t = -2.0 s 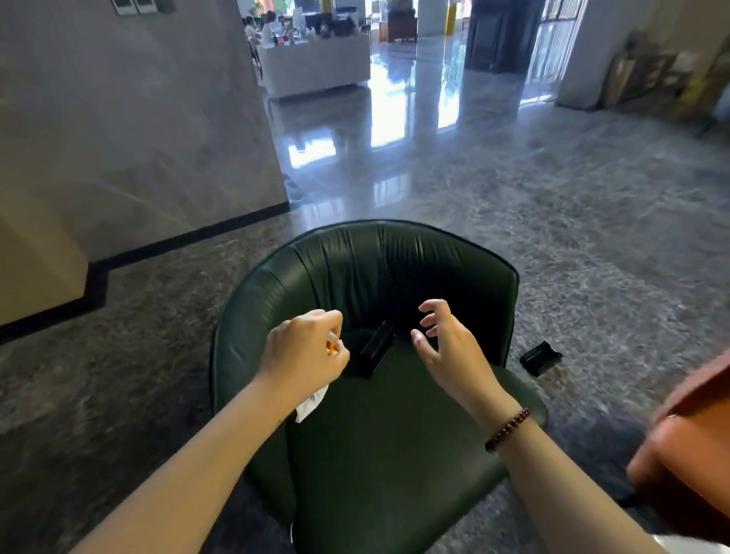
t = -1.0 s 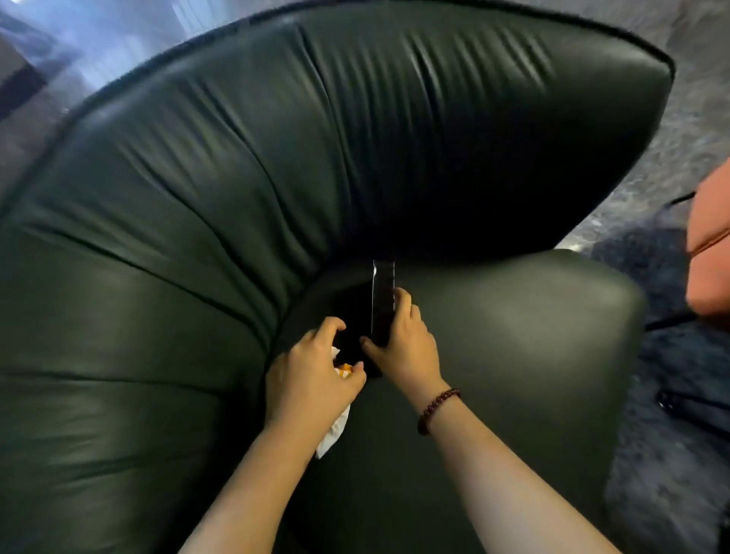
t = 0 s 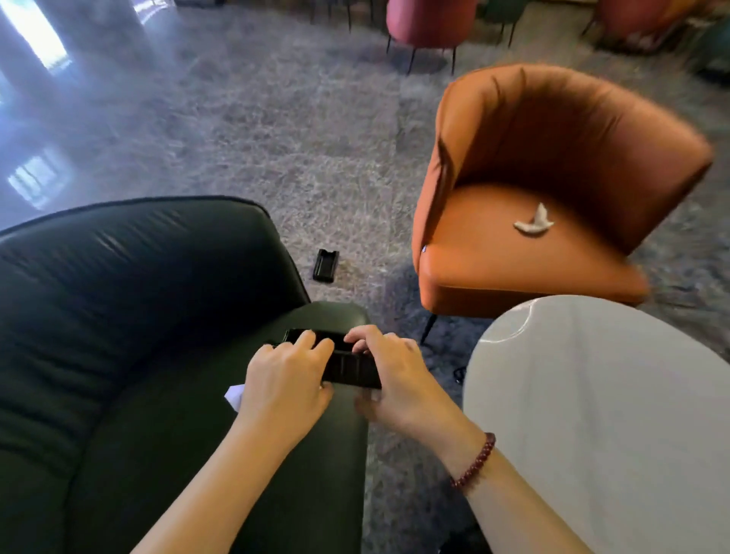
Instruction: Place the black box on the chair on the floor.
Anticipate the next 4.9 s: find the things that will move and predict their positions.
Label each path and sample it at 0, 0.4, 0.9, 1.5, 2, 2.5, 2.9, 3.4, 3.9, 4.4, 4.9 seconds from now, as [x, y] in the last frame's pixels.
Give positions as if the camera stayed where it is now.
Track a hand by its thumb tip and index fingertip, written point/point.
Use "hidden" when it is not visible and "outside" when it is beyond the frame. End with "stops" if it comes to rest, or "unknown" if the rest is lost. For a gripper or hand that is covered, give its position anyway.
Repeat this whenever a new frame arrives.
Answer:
black plastic tray: [340, 359] [485, 254] [629, 157] [647, 81] [616, 47] [541, 141] [514, 191] [522, 188] [536, 89] outside outside
white printed wrapper and paper bunch: [243, 396] [403, 277] [571, 191] [599, 77] [573, 47] [516, 128] [502, 179] [505, 177] [520, 82] outside outside
crumpled white tissue: [535, 223] [535, 223] [535, 223] [535, 223] [535, 223] [535, 223] [533, 220] [535, 206] [583, 60] outside outside
left hand: [318, 412]/[317, 374] [508, 241]/[492, 224] [659, 135]/[632, 128] [654, 46]/[637, 56] [619, 18]/[608, 19] [547, 117]/[539, 118] [521, 171]/[512, 173] [527, 169]/[518, 169] [547, 67]/[538, 68] outside outside
right hand: [350, 389]/[341, 338] [647, 238]/[634, 210] outside [697, 86]/[704, 95] [644, 70]/[663, 62] [561, 155]/[581, 149] [519, 218]/[540, 209] [534, 201]/[536, 199] [582, 50]/[583, 52] outside outside

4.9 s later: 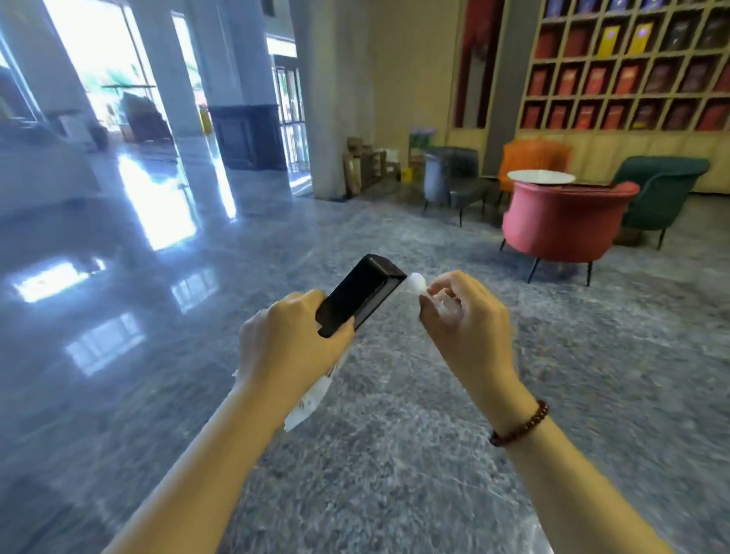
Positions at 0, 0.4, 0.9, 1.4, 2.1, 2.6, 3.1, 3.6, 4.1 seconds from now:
black plastic tray: [360, 295] [318, 162] [474, 82] outside outside outside outside outside outside
white printed wrapper and paper bunch: [308, 397] [284, 252] [438, 147] [620, 177] [552, 492] outside outside outside outside
crumpled white tissue: [433, 298] [391, 171] [539, 98] outside outside outside outside outside outside
left hand: [351, 312]/[329, 309] [310, 174]/[289, 180] [469, 92]/[453, 91] [709, 124]/[704, 117] outside outside outside outside outside
right hand: [418, 292]/[429, 294] [374, 162]/[382, 159] [529, 89]/[537, 89] outside outside outside outside outside outside

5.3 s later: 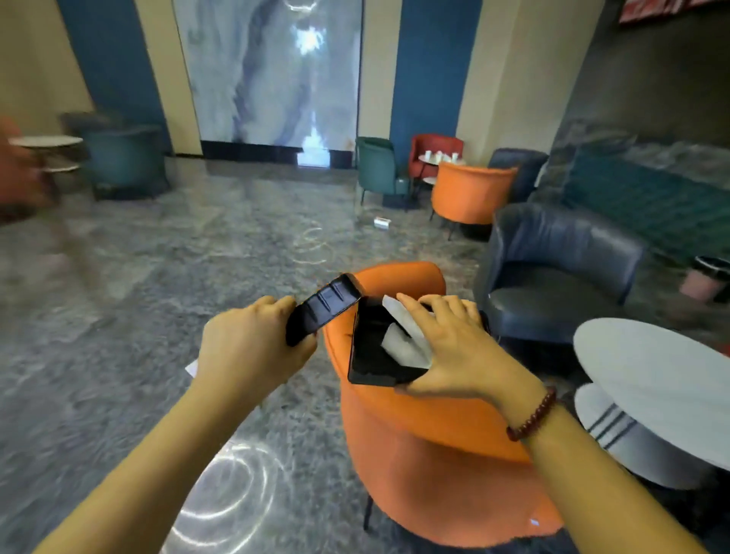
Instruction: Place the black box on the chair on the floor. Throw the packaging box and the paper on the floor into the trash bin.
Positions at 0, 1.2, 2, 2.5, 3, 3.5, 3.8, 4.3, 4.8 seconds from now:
black plastic tray: [324, 307] [310, 148] [410, 178] [407, 256] [401, 317] [392, 325] stops
black plastic tray: [411, 342] [336, 168] [413, 195] [407, 273] [415, 332] [406, 325] [396, 319] stops
white printed wrapper and paper bunch: [198, 368] [267, 160] [383, 175] [387, 252] [385, 303] [378, 316] [373, 303] [372, 308] [378, 308]
crumpled white tissue: [405, 336] [331, 160] [411, 189] [407, 269] [414, 329] [406, 322] [396, 317] stops
left hand: [305, 342]/[282, 339] [299, 159]/[293, 154] [401, 175]/[402, 174] [403, 253]/[402, 252] [394, 315]/[395, 311] [379, 327]/[384, 323] [380, 315]/[382, 310] [382, 311]/[384, 307] [390, 312]/[391, 311]
right hand: [390, 390]/[393, 292] [320, 175]/[336, 148] [400, 196]/[421, 182] [396, 270]/[415, 267] [405, 329]/[422, 327] [395, 324]/[414, 320] [387, 319]/[404, 314] [382, 323]/[400, 320] [382, 317]/[402, 313]

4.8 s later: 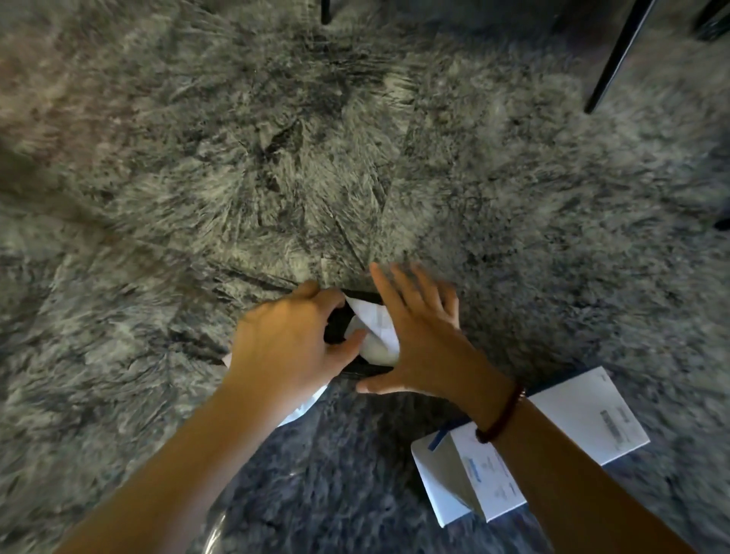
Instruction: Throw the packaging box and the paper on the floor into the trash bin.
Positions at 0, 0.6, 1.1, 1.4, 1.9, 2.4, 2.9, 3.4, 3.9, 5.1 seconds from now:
black plastic tray: [378, 353] [378, 353] [378, 353] [380, 347] [387, 348] [382, 329] [396, 340] [293, 148] hidden hidden
black plastic tray: [382, 334] [382, 334] [382, 334] [386, 336] [396, 337] [393, 319] [411, 332] [320, 113] hidden hidden
white printed wrapper and paper bunch: [294, 400] [383, 343] [386, 347] [379, 350] [390, 340] [389, 324] [409, 342] [313, 150] hidden hidden
white and blue cardboard box: [533, 444] [533, 444] [533, 444] [533, 444] [533, 444] [533, 444] [529, 442] [656, 266] hidden hidden
left hand: [362, 333]/[338, 317] [443, 320]/[414, 292] [397, 300]/[414, 265] [433, 338]/[418, 265] [400, 382]/[425, 289] [395, 369]/[431, 265] [417, 391]/[458, 280] [350, 217]/outside unknown
right hand: [350, 386]/[378, 259] [436, 358]/[459, 288] [391, 389]/[420, 302] [392, 357]/[429, 297] [418, 358]/[438, 293] [470, 437]/[483, 342] [531, 512]/[516, 398] [595, 353]/[623, 210] unknown

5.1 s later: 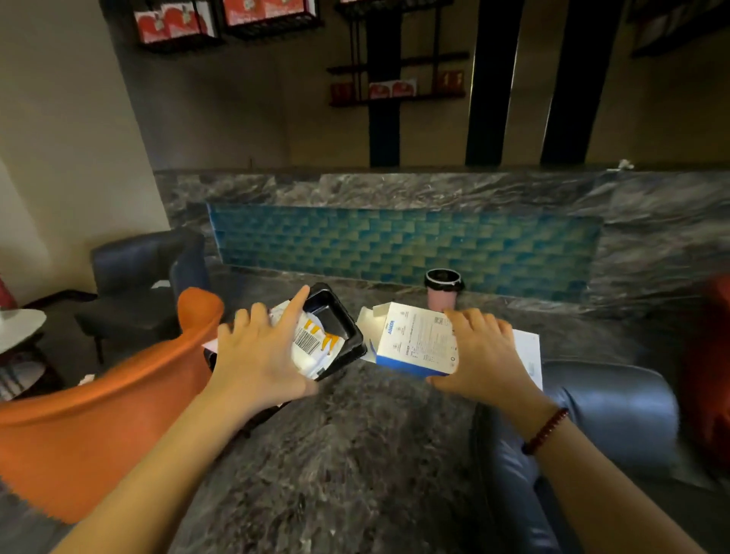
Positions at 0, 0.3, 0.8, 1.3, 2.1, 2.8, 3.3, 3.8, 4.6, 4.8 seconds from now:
black plastic tray: [294, 354] [315, 246] [369, 205] [401, 189] [432, 215] [434, 255] [437, 255] hidden hidden hidden
black plastic tray: [306, 339] [320, 241] [373, 202] [404, 187] [435, 215] [435, 254] [439, 254] hidden hidden hidden
white printed wrapper and paper bunch: [303, 339] [320, 244] [373, 203] [404, 187] [435, 215] [435, 254] [440, 253] [443, 260] [455, 215] hidden
white and blue cardboard box: [451, 345] [412, 255] [432, 219] [447, 204] [465, 232] [456, 267] [444, 280] [444, 280] [444, 280] hidden
left hand: [322, 377]/[305, 274] [330, 265]/[322, 208] [377, 216]/[378, 186] [406, 198]/[408, 176] [436, 221]/[439, 209] [438, 254]/[436, 250] [443, 254]/[440, 250] [448, 262]/[445, 259] [473, 208]/[477, 209] [491, 191]/[497, 192]
right hand: [423, 375]/[441, 308] [390, 265]/[408, 231] [417, 221]/[431, 205] [435, 205]/[447, 192] [455, 225]/[464, 220] [448, 254]/[456, 255] [449, 258]/[456, 257] [452, 259]/[458, 259] [476, 212]/[482, 212] [495, 194]/[502, 195]

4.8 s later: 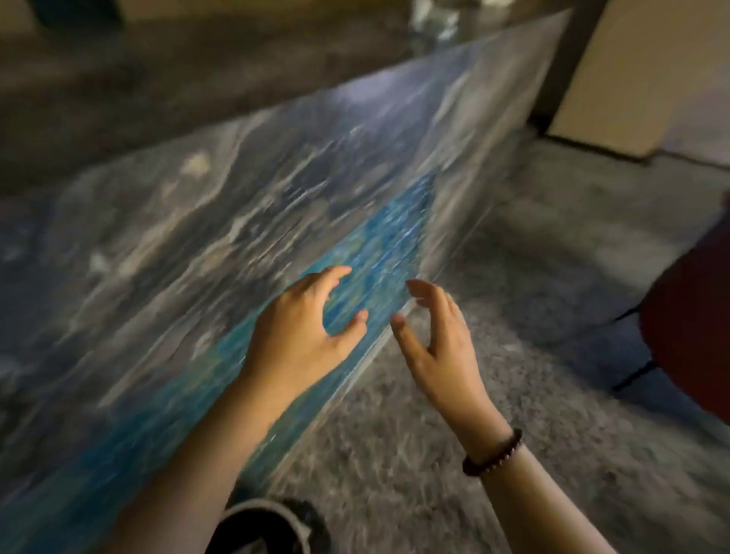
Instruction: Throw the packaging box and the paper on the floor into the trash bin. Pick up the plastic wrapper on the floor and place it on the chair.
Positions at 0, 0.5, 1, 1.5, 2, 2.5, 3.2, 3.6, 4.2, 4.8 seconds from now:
left hand: [368, 313]/[353, 271] outside outside unknown
right hand: [393, 313]/[403, 283] outside unknown

